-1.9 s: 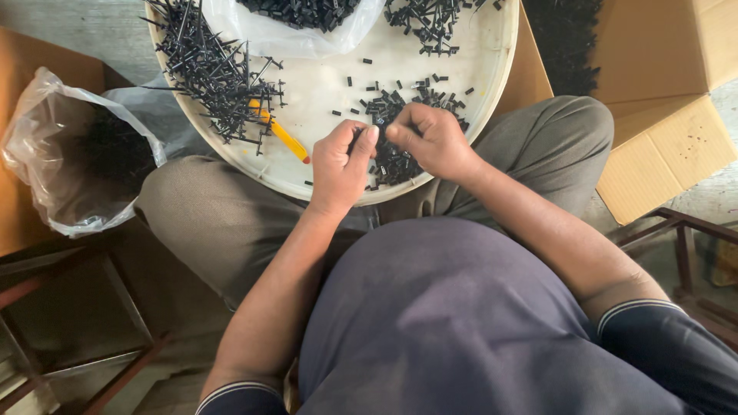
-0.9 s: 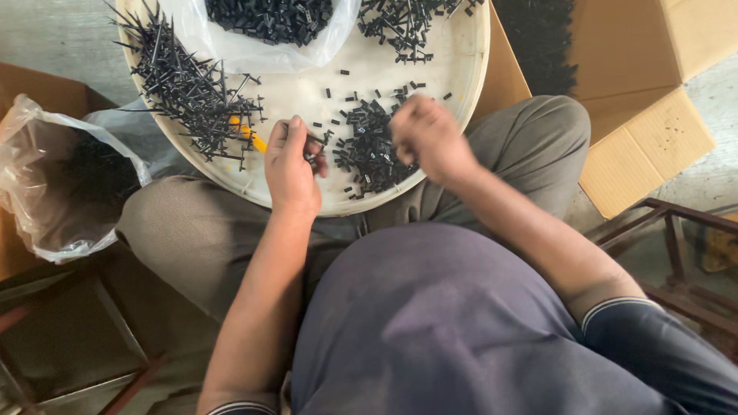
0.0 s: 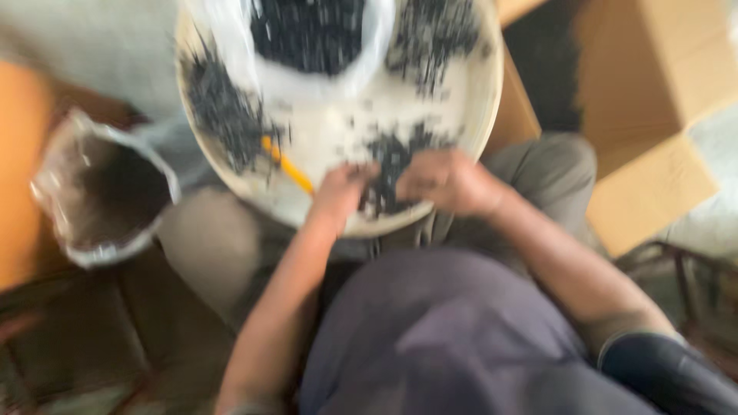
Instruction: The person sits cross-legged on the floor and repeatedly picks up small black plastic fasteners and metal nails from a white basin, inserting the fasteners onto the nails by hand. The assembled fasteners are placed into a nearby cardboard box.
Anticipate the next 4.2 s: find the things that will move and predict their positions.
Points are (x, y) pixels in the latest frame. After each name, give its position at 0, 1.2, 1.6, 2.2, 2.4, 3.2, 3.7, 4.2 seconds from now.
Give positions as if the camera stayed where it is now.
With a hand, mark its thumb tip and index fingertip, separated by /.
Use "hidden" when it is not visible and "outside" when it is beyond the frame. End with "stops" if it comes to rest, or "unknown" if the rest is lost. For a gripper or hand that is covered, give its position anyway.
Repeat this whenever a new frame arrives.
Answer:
bunch of black spiked pins: hidden hidden hidden (358, 173) (363, 180) (352, 168) (328, 161) (334, 173)
handful of small black plastic caps: hidden (420, 180) (418, 176) (415, 169) hidden hidden hidden (460, 107)
left hand: (374, 172)/(376, 179) (388, 171)/(381, 170) (382, 166)/(374, 175) (377, 160)/(369, 170) (385, 167)/(375, 178) (366, 158)/(356, 182) (304, 145)/(316, 142) (342, 147)/(334, 167)
right hand: (407, 195)/(405, 192) (418, 154)/(416, 165) (390, 184)/(403, 184) (401, 172)/(400, 167) (395, 169)/(403, 170) (390, 195)/(400, 192) (430, 162)/(428, 151) (442, 104)/(447, 98)

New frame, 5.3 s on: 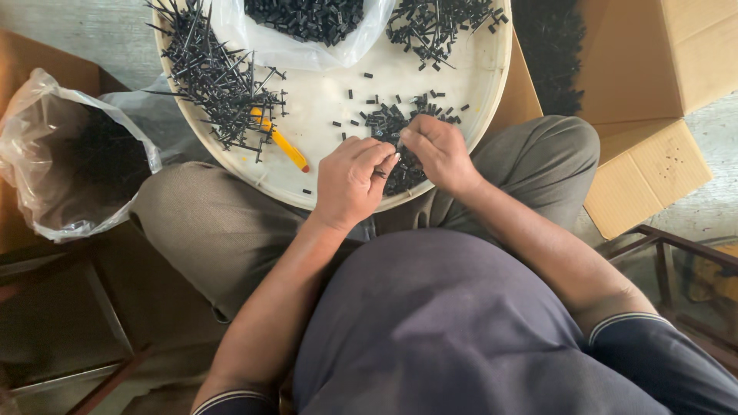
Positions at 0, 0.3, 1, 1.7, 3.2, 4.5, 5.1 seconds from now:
bunch of black spiked pins: (378, 173) (366, 164) (343, 147) (364, 160) (320, 142) (362, 153) (340, 149)
handful of small black plastic caps: (431, 134) (422, 148) (421, 149) hidden hidden (429, 141) (425, 148)
left hand: (393, 156)/(389, 152) (387, 147)/(381, 141) (358, 129)/(362, 144) (381, 149)/(380, 145) (314, 122)/(322, 133) (385, 148)/(378, 133) (363, 135)/(363, 128)
right hand: (407, 132)/(411, 142) (425, 123)/(418, 129) (416, 137)/(416, 134) (406, 134)/(395, 134) (402, 160)/(407, 152) (408, 145)/(414, 134) (403, 148)/(408, 138)

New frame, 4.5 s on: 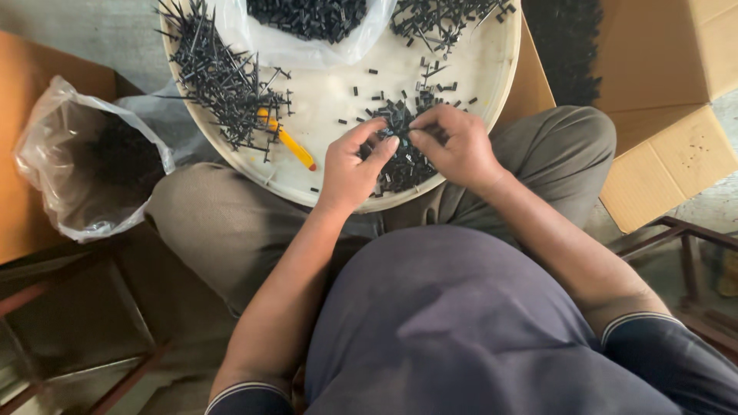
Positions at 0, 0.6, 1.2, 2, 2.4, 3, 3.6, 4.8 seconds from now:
bunch of black spiked pins: (369, 148) (347, 144) (375, 162) (374, 158) (366, 152) (363, 159) (358, 156) (367, 159)
handful of small black plastic caps: (436, 134) (432, 141) (432, 137) hidden hidden (423, 154) (425, 146) hidden
left hand: (392, 142)/(385, 127) (370, 130)/(370, 123) (397, 154)/(400, 157) (396, 155)/(399, 158) (389, 144)/(389, 153) (377, 130)/(381, 145) (355, 119)/(360, 133) (383, 136)/(382, 134)
right hand: (415, 138)/(421, 127) (410, 141)/(415, 131) (416, 149)/(416, 142) (414, 149)/(410, 144) (417, 133)/(415, 130) (416, 128)/(415, 129) (422, 131)/(423, 125) (403, 133)/(404, 128)

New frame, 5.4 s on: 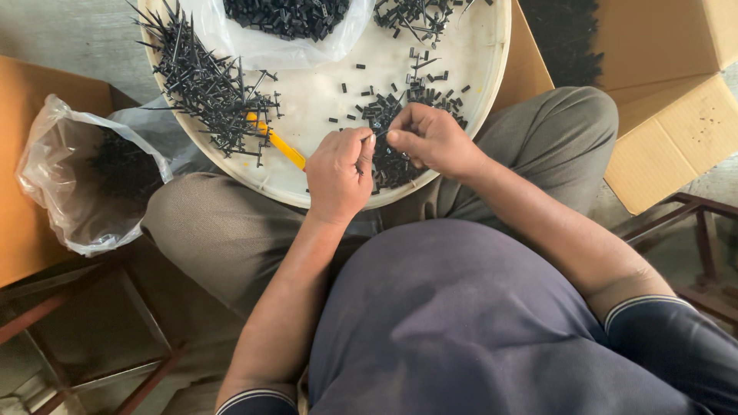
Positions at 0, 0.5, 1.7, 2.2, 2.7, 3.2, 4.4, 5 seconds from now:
bunch of black spiked pins: (338, 152) (326, 145) (338, 148) (346, 155) (341, 153) (340, 164) (366, 173) (344, 148)
left hand: (372, 136)/(368, 135) (338, 123)/(344, 140) (355, 135)/(349, 154) (368, 138)/(373, 151) (320, 121)/(332, 130) (347, 129)/(350, 132) (383, 146)/(379, 140) (364, 132)/(366, 137)
right hand: (393, 133)/(395, 135) (403, 119)/(407, 116) (379, 164)/(388, 158) (385, 146)/(393, 151) (422, 108)/(422, 112) (395, 118)/(397, 114) (402, 116)/(402, 122) (388, 151)/(397, 143)

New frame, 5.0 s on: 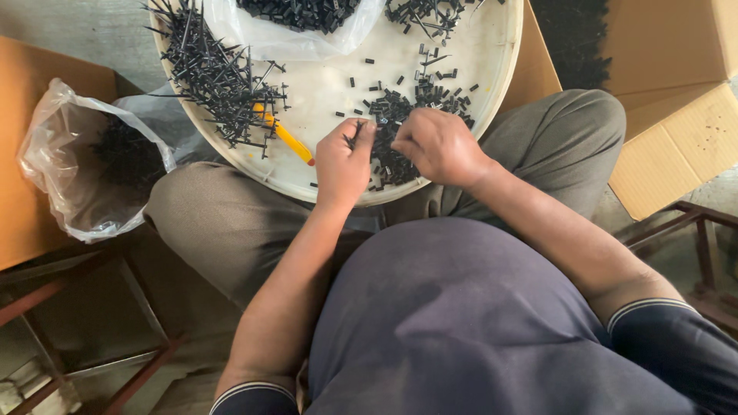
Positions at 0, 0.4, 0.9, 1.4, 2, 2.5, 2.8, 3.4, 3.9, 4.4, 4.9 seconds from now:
bunch of black spiked pins: (352, 139) (355, 143) (349, 137) (365, 144) (361, 139) (364, 161) (368, 160) (334, 139) (348, 148) (367, 146) (359, 148)
handful of small black plastic caps: hidden hidden (423, 135) (422, 140) (420, 142) (418, 144) (430, 130) (457, 99) (444, 85) (412, 117) (416, 129)
left hand: (373, 124)/(374, 129) (376, 128)/(376, 137) (364, 121)/(372, 127) (381, 136)/(388, 133) (384, 130)/(387, 134) (385, 136)/(381, 132) (383, 141)/(378, 138) (326, 115)/(333, 114) (374, 134)/(367, 132) (380, 138)/(380, 134) (382, 132)/(377, 134)
right hand: (396, 145)/(406, 137) (401, 133)/(410, 130) (415, 112)/(417, 116) (413, 108)/(398, 114) (403, 129)/(402, 130) (417, 117)/(413, 123) (391, 145)/(396, 149) (468, 84)/(465, 76) (419, 84)/(430, 80) (388, 123)/(392, 118) (399, 127)/(399, 127)

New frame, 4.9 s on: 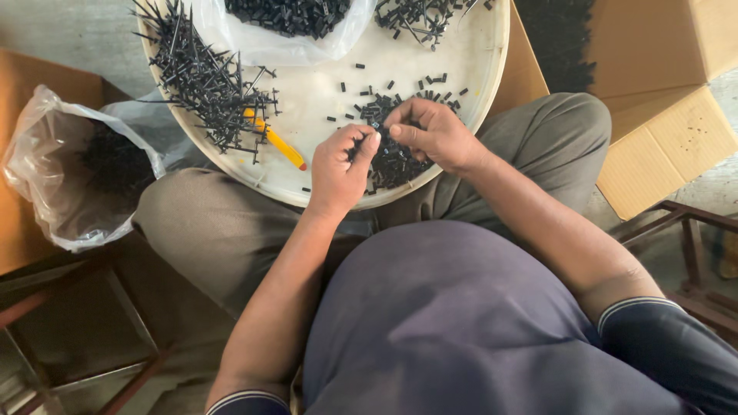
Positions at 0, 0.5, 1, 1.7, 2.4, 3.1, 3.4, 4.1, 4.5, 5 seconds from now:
bunch of black spiked pins: (354, 150) (354, 160) (338, 139) (329, 140) (350, 143) (354, 153) (364, 148) (257, 138) (150, 76) hidden
handful of small black plastic caps: (410, 131) (413, 141) hidden hidden (414, 143) (411, 147) (410, 149) (428, 126) (423, 130) (414, 133)
left hand: (376, 134)/(372, 136) (379, 136)/(372, 136) (360, 123)/(363, 135) (336, 116)/(343, 125) (367, 129)/(367, 128) (361, 129)/(366, 136) (377, 137)/(382, 139) (257, 120)/(268, 118) (153, 59)/(157, 68) (86, 36)/(127, 34)
right hand: (394, 129)/(393, 129) (411, 113)/(407, 120) (386, 149)/(397, 140) (388, 139)/(397, 134) (413, 119)/(410, 123) (409, 116)/(415, 115) (406, 120)/(401, 126) (426, 101)/(420, 104) (419, 104)/(415, 109) (406, 104)/(402, 112)

